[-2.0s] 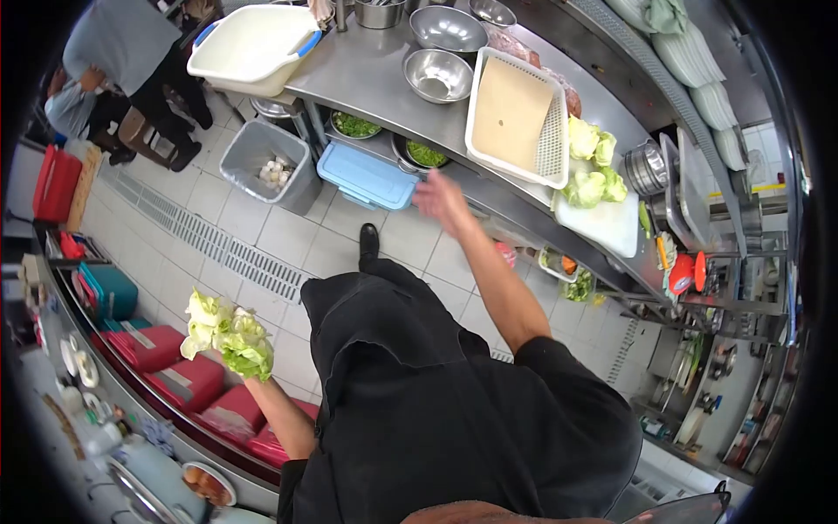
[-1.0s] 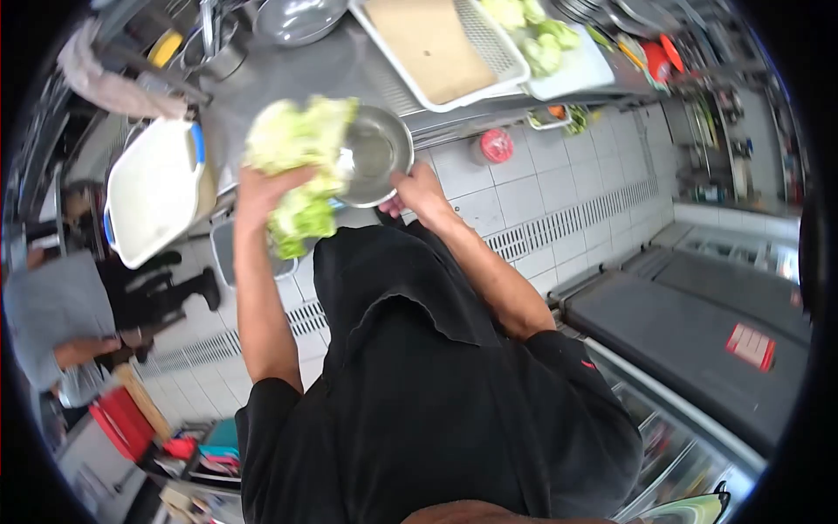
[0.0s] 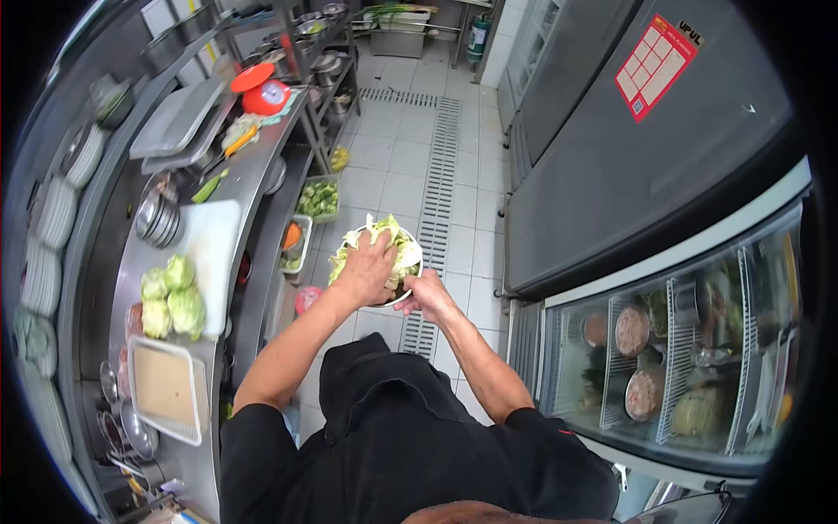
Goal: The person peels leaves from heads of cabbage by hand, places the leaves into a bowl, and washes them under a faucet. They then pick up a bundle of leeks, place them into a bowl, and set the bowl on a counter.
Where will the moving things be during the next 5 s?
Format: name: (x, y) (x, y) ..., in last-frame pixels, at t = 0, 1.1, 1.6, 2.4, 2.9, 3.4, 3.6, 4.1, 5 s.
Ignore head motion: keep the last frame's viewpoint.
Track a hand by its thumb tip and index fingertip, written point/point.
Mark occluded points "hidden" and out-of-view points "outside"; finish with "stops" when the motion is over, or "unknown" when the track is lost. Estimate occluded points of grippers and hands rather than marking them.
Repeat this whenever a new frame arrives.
bunch of cabbage leaves: (380, 255) (451, 23) (417, 5) outside outside outside outside outside outside
small steel bowl: (382, 267) (449, 27) outside outside outside outside outside outside outside
left hand: (384, 288)/(391, 246) (445, 15)/(445, 11) outside/(403, 6) outside outside outside outside outside outside
right hand: (404, 283)/(396, 284) (459, 40)/(454, 44) (429, 7)/(427, 11) outside outside outside outside outside outside

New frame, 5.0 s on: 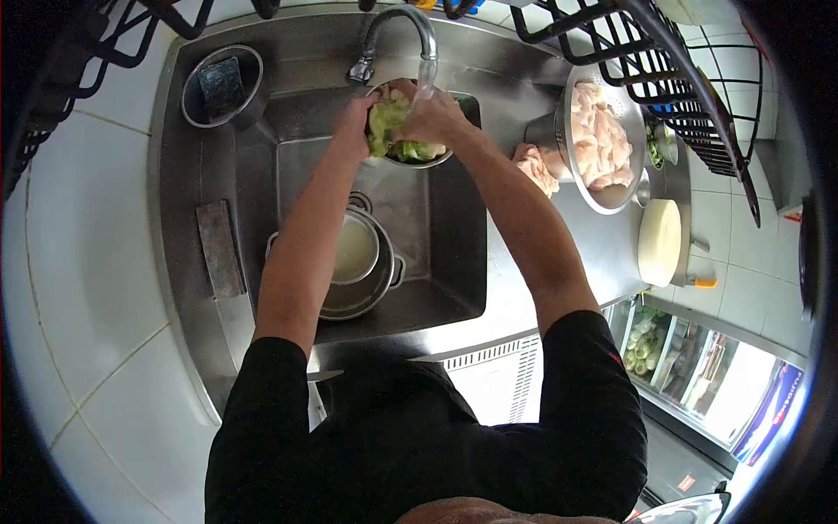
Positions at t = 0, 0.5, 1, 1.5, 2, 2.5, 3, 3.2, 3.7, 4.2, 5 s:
bunch of cabbage leaves: (393, 127) (402, 118) (385, 128) (377, 126) (391, 118) (406, 122) (436, 129) (439, 141) (446, 176) (478, 193) (531, 185)
small steel bowl: (410, 128) (411, 131) (397, 133) (389, 131) (415, 128) (409, 126) (437, 136) (441, 155) (477, 176) (514, 196) (548, 195)
left hand: (375, 94)/(386, 97) (375, 101)/(386, 92) (355, 110)/(372, 101) (350, 115)/(364, 105) (375, 115)/(378, 104) (369, 91)/(376, 90) (448, 132)/(418, 108) (422, 143)/(439, 135) (449, 169)/(475, 159) (472, 181)/(468, 155) (538, 213)/(520, 174)
right hand: (397, 136)/(398, 84) (399, 132)/(406, 96) (386, 148)/(395, 96) (380, 150)/(383, 106) (392, 145)/(395, 105) (430, 147)/(419, 140) (444, 163)/(461, 139) (430, 184)/(470, 149) (452, 198)/(499, 157) (531, 201)/(530, 181) (542, 209)/(568, 182)

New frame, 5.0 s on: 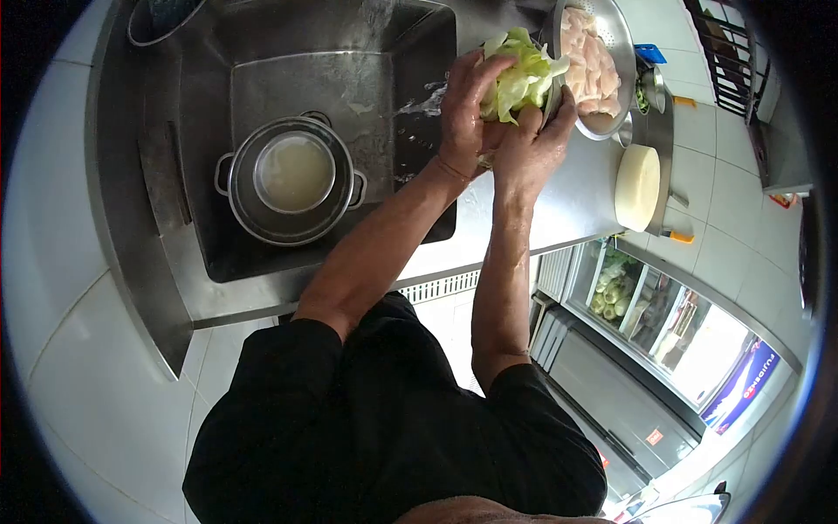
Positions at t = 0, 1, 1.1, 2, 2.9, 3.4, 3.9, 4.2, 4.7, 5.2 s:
bunch of cabbage leaves: (520, 76) (524, 187) (525, 186) (535, 192) stops
small steel bowl: (537, 94) (514, 187) stops
medium steel bowl: hidden hidden hidden hidden hidden hidden hidden (528, 225) (553, 311) (527, 319)
left hand: (526, 111)/(507, 62) (425, 112)/(427, 108) (389, 107)/(389, 106) (520, 169)/(529, 161) (532, 195)/(527, 181) (519, 182)/(510, 164) (492, 153)/(488, 141) (506, 237)/(512, 233) (526, 317)/(534, 318) (470, 201)/(471, 192)
right hand: (530, 107)/(560, 85) (536, 212)/(526, 197) (539, 221)/(529, 209) (405, 378)/(398, 381) (457, 332)/(453, 333) (454, 317)/(449, 317) (438, 320)/(435, 320) (466, 319)/(462, 318) (537, 324)/(531, 319) (511, 342)/(510, 336)

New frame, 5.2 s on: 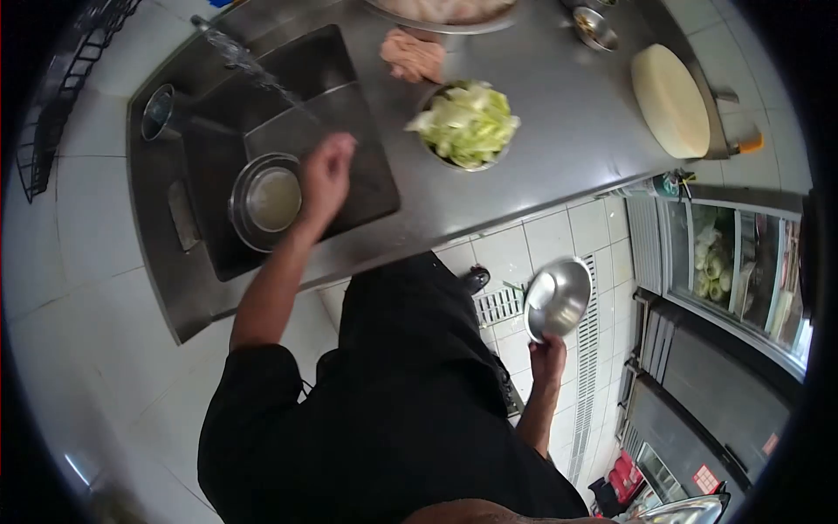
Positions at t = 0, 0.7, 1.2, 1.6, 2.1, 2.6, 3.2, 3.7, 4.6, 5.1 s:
bunch of cabbage leaves: (466, 124) (466, 124) (466, 124) (490, 145) (335, 95) (265, 89) (260, 86) (337, 70) (731, 313) (687, 429)
small steel bowl: (465, 130) (465, 130) (465, 130) (458, 135) (361, 141) (316, 111) (308, 113) (372, 101) (711, 314) (674, 427)
medium steel bowl: (558, 299) (529, 397) (569, 156) (569, 154) (569, 154) (569, 154) (572, 159) (638, 341) (604, 430) (599, 465)
left hand: (350, 149)/(352, 140) (240, 54)/(236, 57) (473, 155)/(475, 79) (483, 182)/(491, 130) (357, 118)/(349, 95) (264, 101)/(285, 88) (256, 104)/(281, 84) (358, 93)/(364, 75) (730, 314)/(721, 314) (686, 432)/(680, 432)
right hand: (547, 334)/(545, 327) (509, 420)/(509, 418) (562, 187)/(550, 189) (506, 175)/(483, 156) (330, 104)/(348, 102) (313, 73)/(335, 85) (559, 184)/(549, 184) (619, 349)/(616, 344) (587, 423)/(586, 418) (590, 456)/(590, 452)

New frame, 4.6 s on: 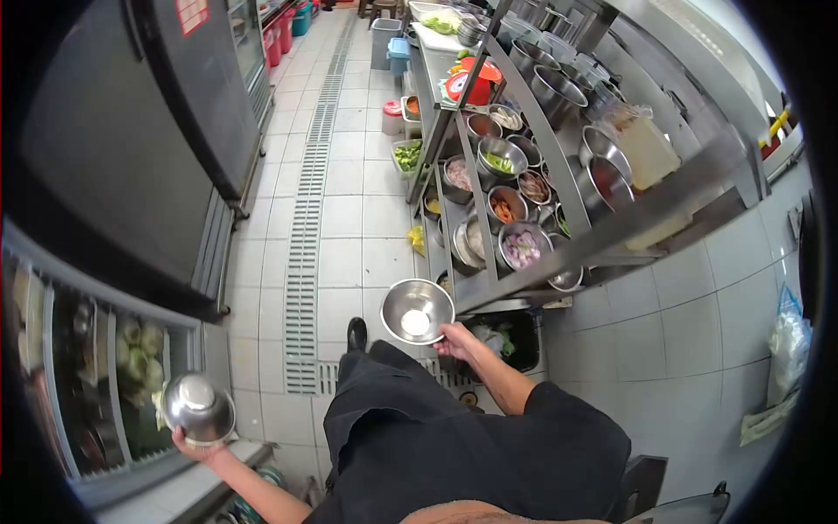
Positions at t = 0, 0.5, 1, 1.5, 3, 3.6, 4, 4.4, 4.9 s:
bunch of cabbage leaves: (160, 407) (217, 160) (345, 35) (443, 56) (454, 53) stops
small steel bowl: (198, 409) (242, 176) (354, 53) (440, 55) hidden hidden (447, 56) stops
medium steel bowl: (418, 312) (402, 199) (410, 100) (438, 59) (499, 47) (477, 11) (472, 0) (411, 22) (406, 50)
large steel mixing bowl: hidden hidden (456, 8) (456, 8) (456, 8) (430, 1) (380, 4) (362, 24) (361, 31)
left hand: (176, 428)/(179, 408) (225, 156)/(233, 153) (351, 36)/(354, 39) (439, 54)/(453, 49) (443, 3)/(437, 7) outside/(416, 2) (368, 7)/(368, 10) (354, 26)/(354, 29) (350, 32)/(349, 35)
right hand: (437, 332)/(433, 333) (415, 229)/(410, 233) (412, 122)/(408, 124) (435, 63)/(433, 66) (498, 51)/(497, 52) (488, 16)/(488, 19) (473, 10)/(474, 13) (396, 14)/(392, 12) (390, 44)/(388, 43)

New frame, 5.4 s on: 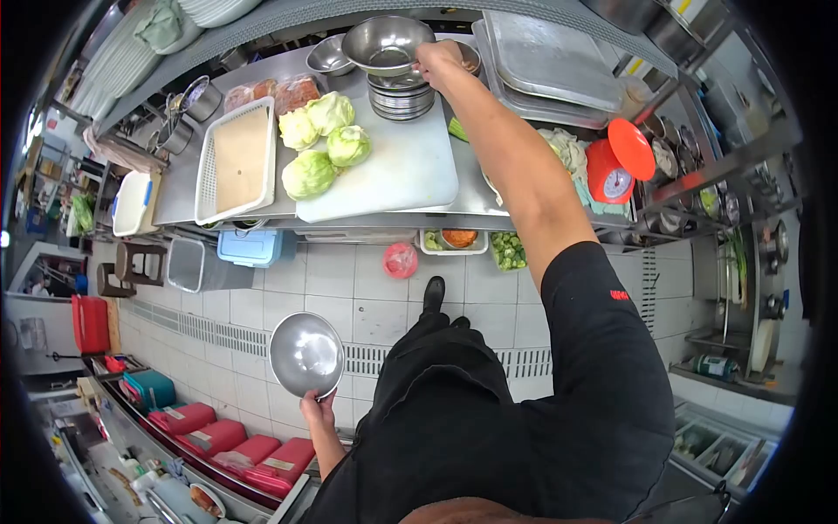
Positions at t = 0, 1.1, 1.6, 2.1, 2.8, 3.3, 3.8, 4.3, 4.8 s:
medium steel bowl: (388, 45) (564, 103) hidden hidden hidden hidden hidden hidden hidden
large steel mixing bowl: (306, 355) (644, 302) (720, 363) (735, 356) (739, 340) (745, 318) (743, 320) (743, 284) (746, 264)
bundle of leeks: (737, 259) (737, 259) (737, 259) (737, 259) (737, 259) (735, 260) (733, 260) (710, 272) (709, 266)
left hand: (315, 390)/(313, 383) (617, 288)/(619, 278) (669, 288)/(662, 274) (722, 294)/(719, 285) (747, 280)/(752, 271) (742, 279)/(745, 274) (747, 270)/(743, 266) (721, 266)/(713, 264) (722, 262)/(713, 258)
right hand: (420, 51)/(417, 57) (649, 335)/(637, 331) (706, 378)/(704, 375) (723, 370)/(722, 368) (732, 351)/(732, 351) (743, 326)/(740, 325) (739, 335)/(737, 336) (743, 301)/(741, 301) (748, 274)/(746, 270)

